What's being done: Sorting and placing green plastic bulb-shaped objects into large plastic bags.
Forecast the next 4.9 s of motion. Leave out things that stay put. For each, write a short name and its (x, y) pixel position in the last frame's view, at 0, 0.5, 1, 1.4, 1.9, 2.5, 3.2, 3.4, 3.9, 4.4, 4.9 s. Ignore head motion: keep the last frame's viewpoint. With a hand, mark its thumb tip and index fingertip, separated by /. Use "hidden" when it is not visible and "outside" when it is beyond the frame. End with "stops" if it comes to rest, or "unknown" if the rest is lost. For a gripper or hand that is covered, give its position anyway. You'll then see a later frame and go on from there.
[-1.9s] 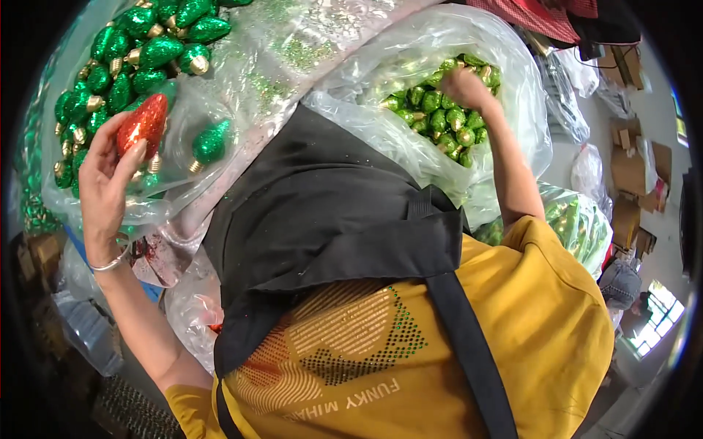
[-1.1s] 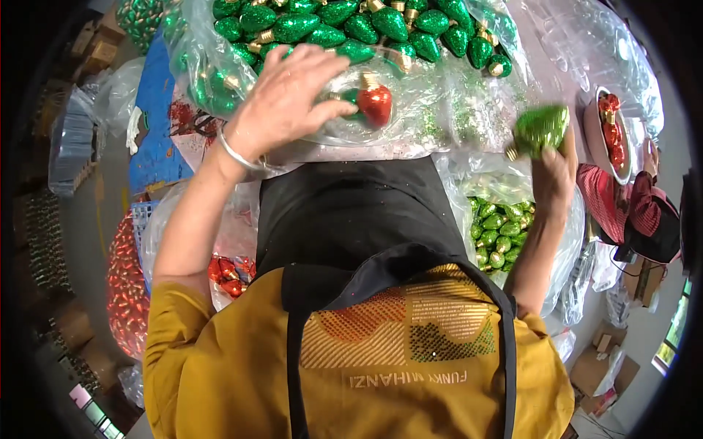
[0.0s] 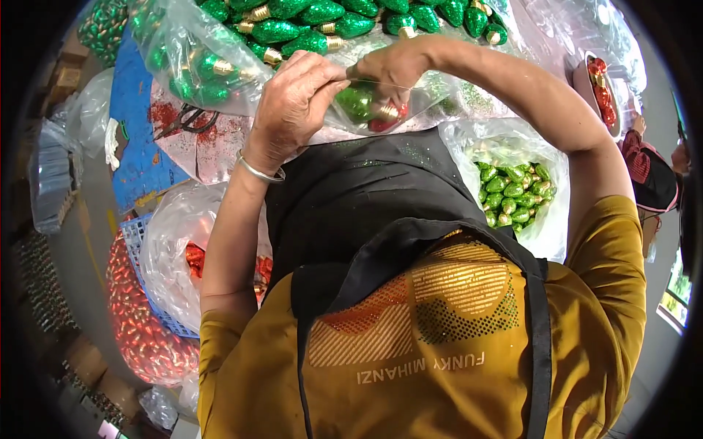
clear plastic tub: (371, 94) (373, 92) (351, 80) (345, 60) (353, 67) (353, 67) (353, 67) (353, 67) (366, 82) stops
lime green glitter bulb: (358, 104) (359, 101) (363, 91) stops
lime green glitter bulb: hidden hidden hidden hidden hidden hidden (452, 126) (397, 76) (431, 105) (427, 98) (431, 89)
red glitter bulb: hidden hidden hidden hidden hidden hidden hidden (194, 254) (393, 46) (358, 63) (369, 70)
left hand: (341, 83)/(342, 76) (354, 90)/(353, 80) (315, 82)/(317, 71) (364, 85)/(361, 81) (298, 78)/(289, 56) (223, 270)/(223, 272) (224, 262)/(209, 263) (200, 257)/(181, 251) (373, 62)/(371, 28) (372, 68)/(351, 60) (379, 64)/(367, 52)
right hand: (363, 107)/(368, 95) (377, 109)/(369, 87) (472, 52)/(470, 52) (531, 156)/(525, 158) (480, 180)/(486, 182) (493, 164)/(491, 156) (446, 139)/(443, 116) (398, 87)/(384, 53) (420, 110)/(410, 88) (413, 104)/(406, 83) (412, 96)/(403, 75)

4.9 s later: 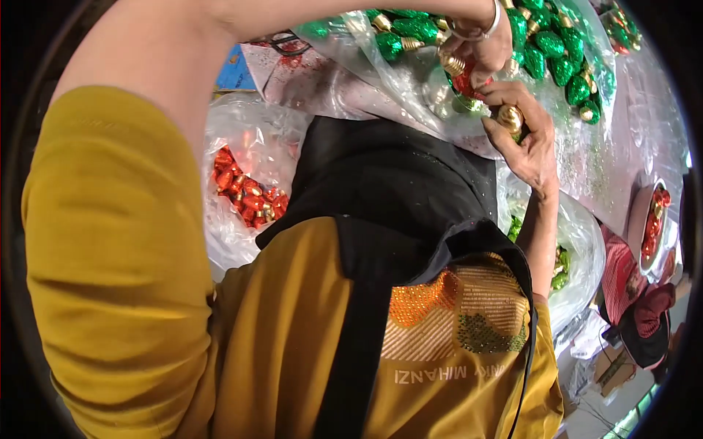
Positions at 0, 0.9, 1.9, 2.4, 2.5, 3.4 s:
clear plastic tub: (456, 86) (477, 93) (438, 102) (423, 79) (426, 75) (434, 70)
lime green glitter bulb: (510, 123) (515, 124) (434, 68) (414, 54) stops
red glitter bulb: (466, 81) (475, 97) (438, 83) stops
left hand: (477, 81)/(472, 65) (455, 111)/(457, 102) (426, 135)/(439, 120) (418, 106)/(430, 99) (419, 104)/(431, 97) (426, 102)/(424, 91)
right hand: (491, 121)/(492, 99) (526, 93)/(513, 88) (456, 48)/(465, 48) (455, 32)/(460, 27) (527, 21)/(538, 22) (448, 61)/(456, 41)

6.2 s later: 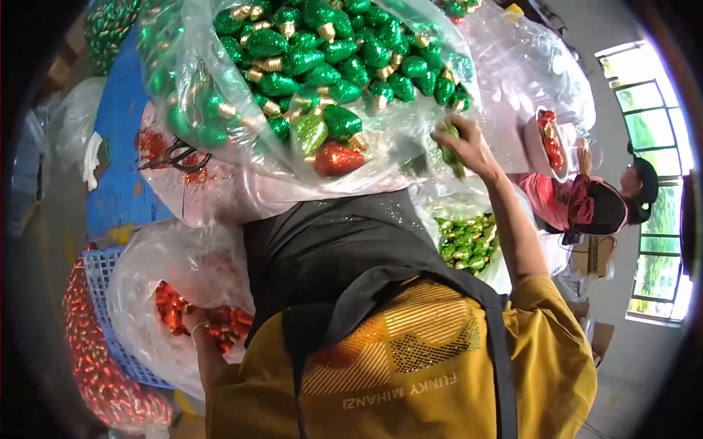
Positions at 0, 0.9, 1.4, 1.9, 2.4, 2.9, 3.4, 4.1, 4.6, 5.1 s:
clear plastic tub: (327, 134) (327, 134) (325, 132) (336, 133) (333, 139) (344, 137) (344, 137) (351, 143) (371, 147) (501, 14)
lime green glitter bulb: (451, 151) (428, 159) (414, 138) (371, 101) (371, 112) (372, 123) (384, 90) (394, 120) (418, 122) hidden
dark green glitter bulb: hidden (396, 117) (367, 105) (336, 113) (333, 145) (346, 154) (346, 154) (346, 154) (346, 154) (508, 3)
red glitter bulb: hidden (354, 105) (330, 102) (324, 97) (329, 110) (340, 108) (341, 113) (369, 117) (391, 121) hidden
left hand: (201, 304)/(194, 303) (337, 117)/(354, 76) (326, 110)/(338, 82) (304, 116)/(318, 96) (319, 121)/(318, 99) (336, 147)/(335, 129) (335, 152)/(334, 129) (345, 153)/(364, 100) (377, 147)/(386, 94) (333, 172)/(329, 151)
right hand: (435, 133)/(441, 135) (420, 147)/(398, 111) (387, 137)/(373, 107) (356, 135)/(348, 95) (361, 155)/(341, 125) (341, 89)/(337, 75) (386, 106)/(389, 78) (373, 130)/(378, 113) (413, 174)/(416, 159) (522, 21)/(531, 23)

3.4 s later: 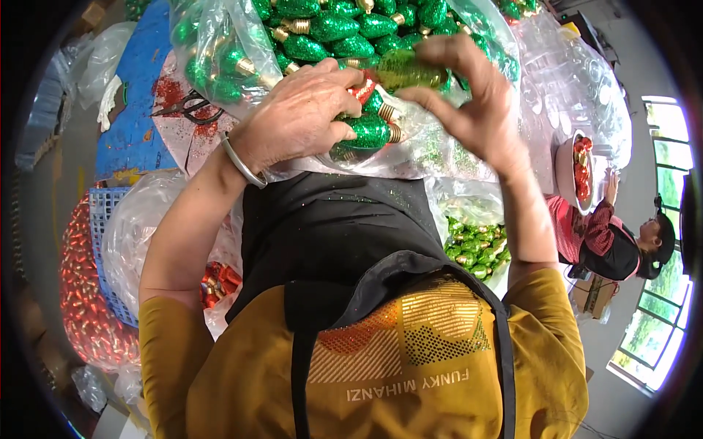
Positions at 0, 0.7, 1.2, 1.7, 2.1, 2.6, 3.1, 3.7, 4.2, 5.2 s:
clear plastic tub: (365, 115) (371, 123) (390, 132) (558, 24) outside outside outside outside outside hidden
clear plastic tub: hidden hidden hidden hidden hidden hidden hidden hidden (528, 49) (417, 120)
lime green glitter bulb: (409, 72) (418, 108) (445, 116) hidden hidden hidden hidden hidden hidden hidden
dark green glitter bulb: (365, 132) (365, 132) (365, 132) (567, 16) hidden hidden hidden hidden hidden hidden
red glitter bulb: (361, 90) (391, 99) (414, 108) hidden hidden hidden hidden hidden hidden hidden
left hand: (347, 131)/(351, 106) (357, 134)/(389, 80) (393, 134)/(413, 77) (346, 150)/(347, 128) (339, 149)/(336, 135) (330, 143)/(331, 141) (348, 124)/(344, 124) (333, 139)/(331, 135) (333, 146)/(329, 139) (411, 195)/(427, 152)
right hand: (410, 90)/(418, 60) (393, 114)/(403, 97) (429, 171)/(436, 155) (579, 38)/(588, 42) outside (537, 13)/(544, 4) (533, 39)/(541, 37) (541, 40)/(548, 38) (541, 43)/(539, 40) (442, 96)/(450, 107)

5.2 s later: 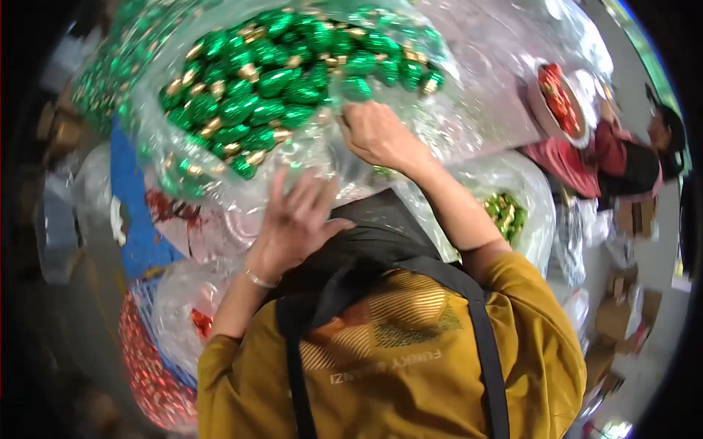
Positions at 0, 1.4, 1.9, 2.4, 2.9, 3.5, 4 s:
clear plastic tub: (341, 148) (286, 165) (286, 165) (286, 165) (286, 165) (286, 165) (292, 167)
red glitter bulb: hidden hidden hidden hidden (206, 322) (265, 155) (314, 194)
dark green glitter bulb: hidden hidden hidden hidden (360, 57) (285, 96) (281, 153)
lime green glitter bulb: hidden hidden hidden (438, 215) (405, 191) (314, 131) (344, 162)
left hand: (347, 224)/(340, 184) (199, 295)/(197, 294) (223, 345)/(223, 344) (263, 320)/(263, 320) (217, 319)/(206, 315) (267, 177)/(243, 138) (269, 195)/(262, 172)
right hand: (335, 125)/(354, 125) (453, 215)/(454, 215) (453, 197)/(449, 203) (436, 191)/(428, 198) (355, 87)/(363, 76) (293, 119)/(312, 55) (302, 162)/(281, 120)

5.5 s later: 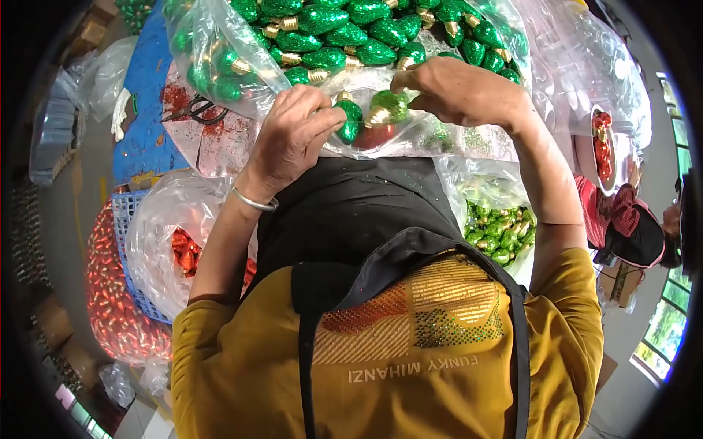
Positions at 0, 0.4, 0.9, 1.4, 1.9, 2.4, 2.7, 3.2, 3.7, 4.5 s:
clear plastic tub: (368, 112) (362, 109) (358, 120) (367, 122) (369, 115) (365, 110) (365, 112) (344, 117) (351, 113) (356, 112)
lime green glitter bulb: (389, 108) hidden hidden hidden hidden (369, 100) stops
left hand: (336, 123)/(339, 116) (343, 128)/(346, 120) (341, 132)/(350, 124) (349, 129)/(356, 119) (347, 125)/(355, 113) (333, 122)/(338, 110) (330, 106)/(340, 92) (371, 130)/(384, 121) (362, 119)/(388, 120) (246, 257)/(239, 251)
right hand: (409, 102)/(396, 84) (384, 101)/(365, 98) (355, 131)/(334, 110) (364, 140)/(346, 121) (346, 111)/(370, 100) (380, 107)/(382, 94) (504, 168)/(489, 160) (523, 209)/(516, 205) (470, 214)/(475, 199) (437, 75)/(429, 52)

